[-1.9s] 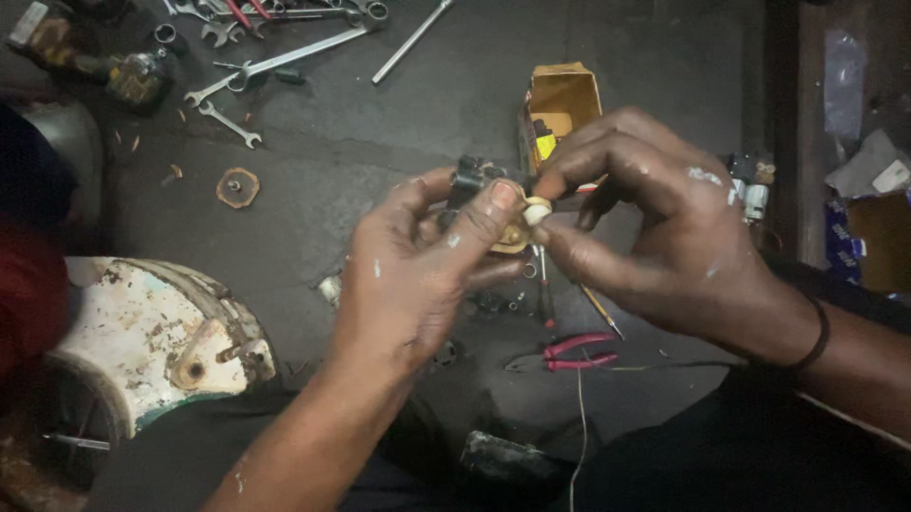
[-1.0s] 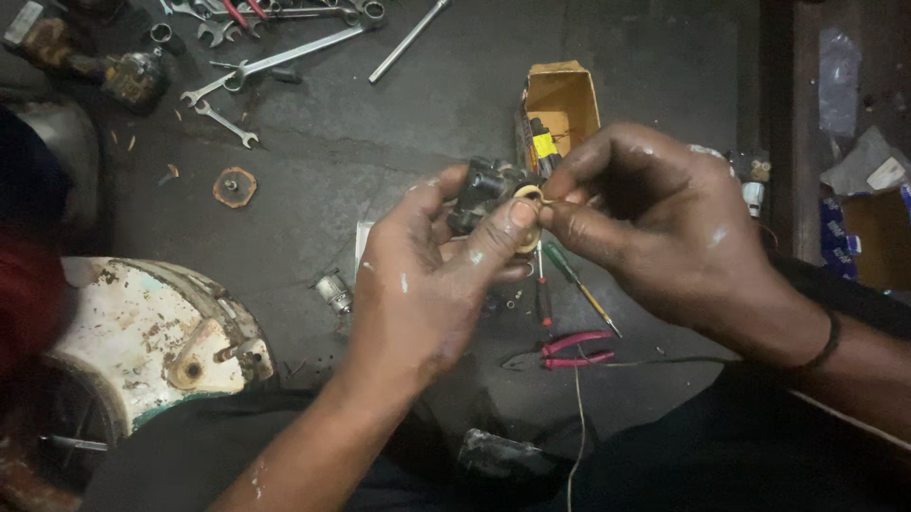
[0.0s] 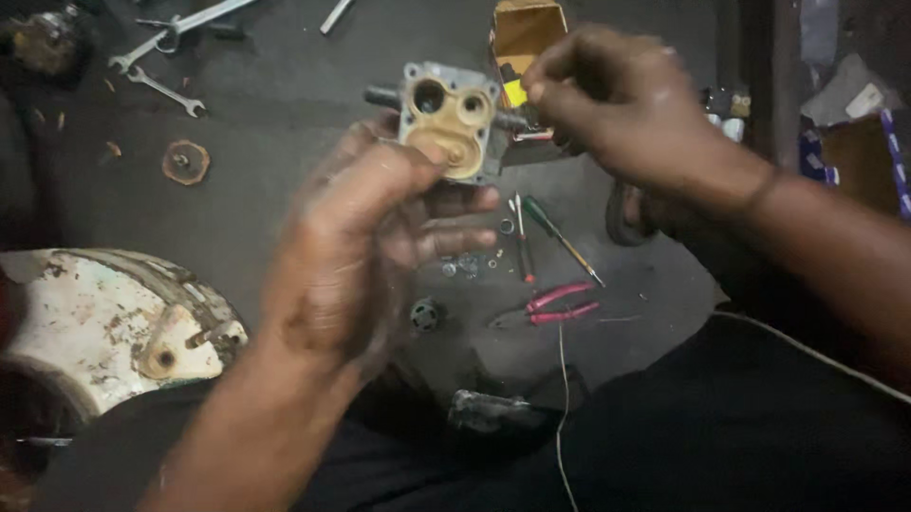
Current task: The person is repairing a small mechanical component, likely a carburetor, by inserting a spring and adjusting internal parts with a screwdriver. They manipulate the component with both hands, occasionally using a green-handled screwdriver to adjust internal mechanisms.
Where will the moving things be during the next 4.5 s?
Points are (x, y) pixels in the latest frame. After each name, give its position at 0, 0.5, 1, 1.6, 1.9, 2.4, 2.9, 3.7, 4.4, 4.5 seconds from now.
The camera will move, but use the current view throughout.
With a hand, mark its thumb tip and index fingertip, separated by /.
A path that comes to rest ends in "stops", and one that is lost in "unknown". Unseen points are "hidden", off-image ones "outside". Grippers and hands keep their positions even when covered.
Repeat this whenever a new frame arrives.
dark pump housing with tan gasket: (447, 124) (425, 111) (462, 143) (497, 152) (495, 145) (479, 167) (479, 177) (476, 168) (468, 110) (465, 100)
small white valve insert: (474, 105) hidden hidden hidden hidden (527, 175) (523, 185) hidden hidden hidden
small white valve insert: hidden hidden hidden outside (556, 92) (554, 137) (553, 132) (524, 173) (504, 345) (504, 345)
left hand: (440, 143)/(447, 126) (431, 86)/(448, 113) (475, 132)/(466, 147) (525, 167)/(501, 123) (545, 188)/(482, 128) (518, 202)/(455, 140) (510, 230)/(436, 157) (542, 214)/(435, 127) (498, 121)/(432, 109) (495, 103)/(433, 96)
right hand: (532, 92)/(531, 84) (499, 239)/(508, 225) (473, 243)/(461, 229) outside (584, 96)/(549, 82) (587, 148)/(571, 140) (585, 135)/(570, 140) (527, 172)/(544, 147) (595, 75)/(587, 64) (557, 108)/(553, 88)

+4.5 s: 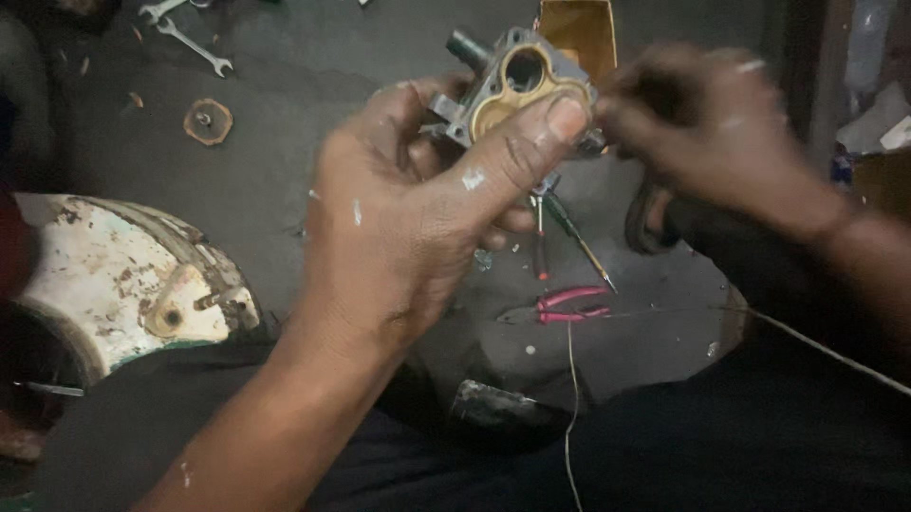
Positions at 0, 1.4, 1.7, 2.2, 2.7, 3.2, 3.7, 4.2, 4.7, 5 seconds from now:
dark pump housing with tan gasket: (524, 94) (473, 178) (482, 159) (497, 133) (499, 165) (515, 151) (514, 156) (520, 158) (522, 163) (520, 171)
small white valve insert: (531, 350) hidden hidden hidden (652, 107) (621, 106) (586, 107) (563, 122) (563, 127) (570, 147)
left hand: (570, 102)/(482, 84) (503, 191)/(470, 176) (508, 166)/(476, 170) (544, 132)/(490, 128) (530, 166)/(496, 141) (545, 167)/(488, 132) (555, 174)/(493, 135) (576, 183)/(510, 131) (572, 202)/(492, 151) (588, 204)/(522, 136)
right hand: (597, 110)/(595, 88) (469, 390)/(463, 368) (484, 292)/(481, 273) (655, 187)/(637, 162) (659, 143)/(650, 99) (639, 138)/(619, 115) (597, 166)/(599, 139) (574, 181)/(584, 157) (565, 189)/(564, 156) (568, 196)/(555, 135)

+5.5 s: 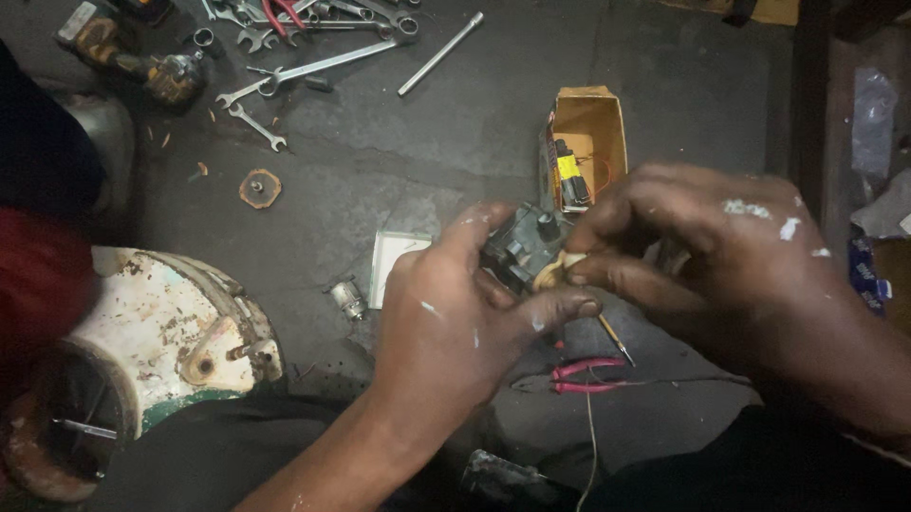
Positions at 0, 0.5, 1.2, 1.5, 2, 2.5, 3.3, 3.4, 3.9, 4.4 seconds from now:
dark pump housing with tan gasket: (530, 250) (531, 254) (530, 257) (538, 243) (526, 238) (531, 235) (527, 231) (528, 232) (517, 245) (535, 240)
small white valve insert: hidden hidden hidden (574, 258) hidden hidden (563, 243) (564, 246) (568, 248) (572, 252)
small white valve insert: (574, 260) (570, 261) (567, 258) (563, 236) (549, 227) (534, 216) (539, 220) (540, 221) (529, 238) (546, 227)
left hand: (587, 299)/(513, 211) (586, 296)/(525, 212) (576, 305)/(519, 227) (576, 283)/(508, 212) (562, 264)/(496, 207) (543, 245)/(516, 225) (549, 264)/(485, 199) (552, 265)/(493, 194) (545, 263)/(506, 207) (564, 265)/(502, 190)
right hand: (593, 274)/(597, 249) (588, 271)/(591, 250) (592, 265)/(593, 246) (598, 238)/(586, 211) (581, 253)/(568, 225) (606, 240)/(584, 214) (595, 255)/(583, 225) (593, 256)/(582, 228) (573, 275)/(569, 242) (588, 266)/(584, 230)

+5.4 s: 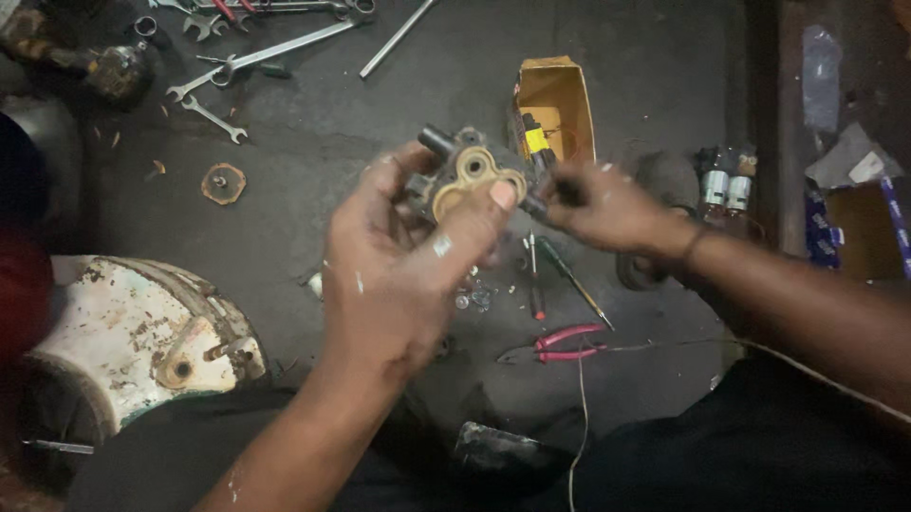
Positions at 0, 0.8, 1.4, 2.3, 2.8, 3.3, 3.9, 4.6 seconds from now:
dark pump housing with tan gasket: (473, 182) (485, 221) (476, 228) (483, 214) (507, 204) (507, 226) (512, 236) (509, 224)
small white valve insert: hidden (510, 215) (491, 225) (500, 208) (535, 197) (536, 232) (538, 246) hidden
small white valve insert: (474, 166) (481, 193) (477, 194) (472, 195) (508, 182) (512, 212) (514, 226) (527, 215)
tiny metal spring: hidden hidden hidden hidden hidden (600, 207) (633, 199) (560, 219)
left hand: (496, 191)/(455, 149) (443, 148)/(503, 197) (450, 162)/(486, 207) (455, 151)/(488, 197) (490, 204)/(493, 188) (505, 228)/(483, 205) (504, 243)/(489, 207) (524, 247)/(486, 199)
right hand: (536, 213)/(543, 202) (513, 284)/(498, 279) (507, 296)/(494, 284) (525, 161)/(517, 179) (555, 153)/(555, 145) (617, 207)/(627, 185) (654, 197)/(656, 173) (584, 213)/(584, 203)

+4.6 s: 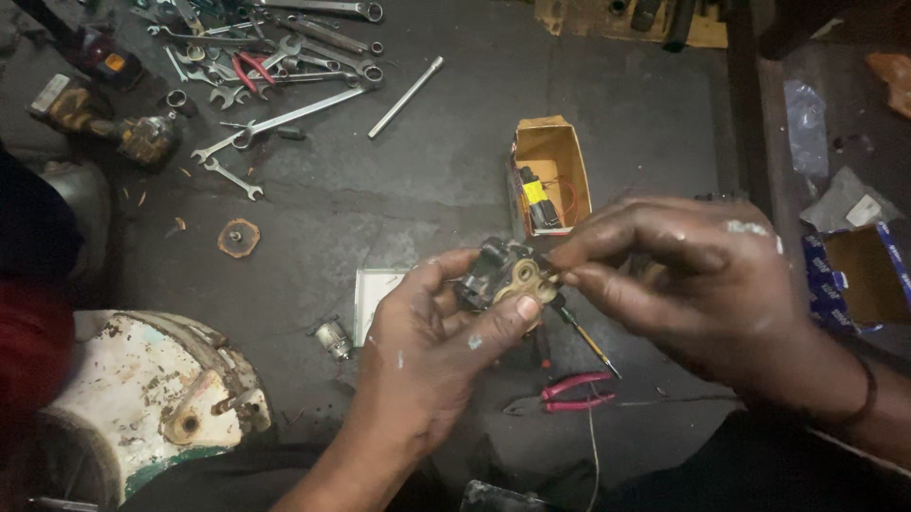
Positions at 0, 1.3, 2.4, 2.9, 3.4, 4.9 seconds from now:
dark pump housing with tan gasket: (508, 280) (507, 272) (509, 282) (511, 280) (504, 269) (491, 258)
small white valve insert: (525, 272) (508, 253) hidden (536, 269) (518, 256) (512, 251)
tiny metal spring: (555, 279) (559, 255) (544, 275) (554, 270) (563, 265) (546, 263)
left hand: (522, 305)/(486, 254) (508, 279)/(487, 258) (542, 309)/(506, 267) (537, 306)/(494, 269) (522, 287)/(491, 251) (517, 284)/(470, 238)
right hand: (578, 273)/(577, 263) (605, 262)/(597, 245) (558, 298)/(558, 262) (554, 298)/(563, 260) (583, 280)/(582, 258) (574, 274)/(572, 260)

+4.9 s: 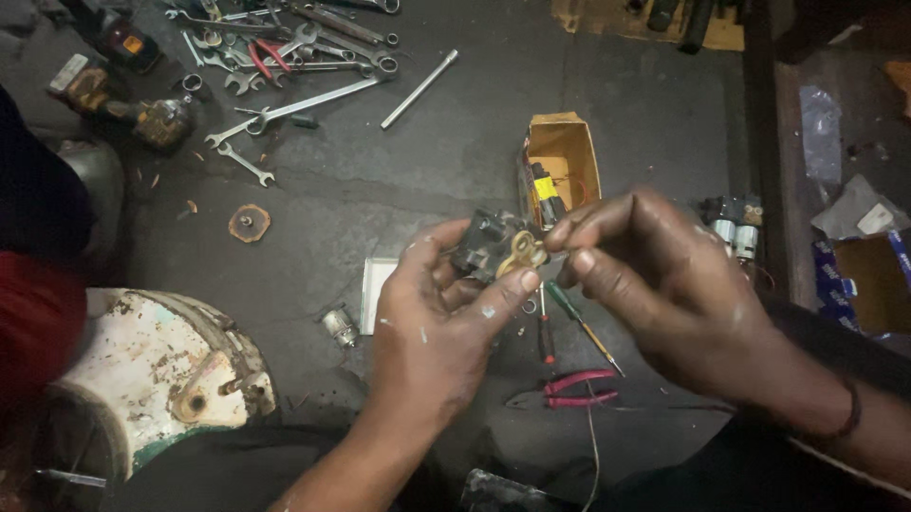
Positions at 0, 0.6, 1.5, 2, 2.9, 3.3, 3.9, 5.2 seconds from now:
dark pump housing with tan gasket: (501, 249) (505, 245) (500, 237) (501, 228) (498, 240) (505, 269) (500, 254) (531, 269)
small white valve insert: (539, 255) (543, 253) (539, 246) (539, 232) hidden hidden hidden hidden
small white valve insert: (522, 243) (527, 240) (523, 233) (519, 222) (518, 243) (503, 258) hidden hidden
left hand: (527, 275)/(481, 229) (530, 272)/(492, 223) (523, 263)/(483, 211) (518, 249)/(474, 199) (518, 261)/(477, 197) (468, 227)/(493, 228) (517, 262)/(476, 222) (555, 289)/(501, 237)
right hand: (584, 268)/(582, 253) (599, 234)/(583, 237) (595, 259)/(588, 246) (585, 261)/(570, 257) (565, 283)/(581, 259) (549, 310)/(556, 295) (560, 272)/(565, 253) (562, 281)/(568, 258)

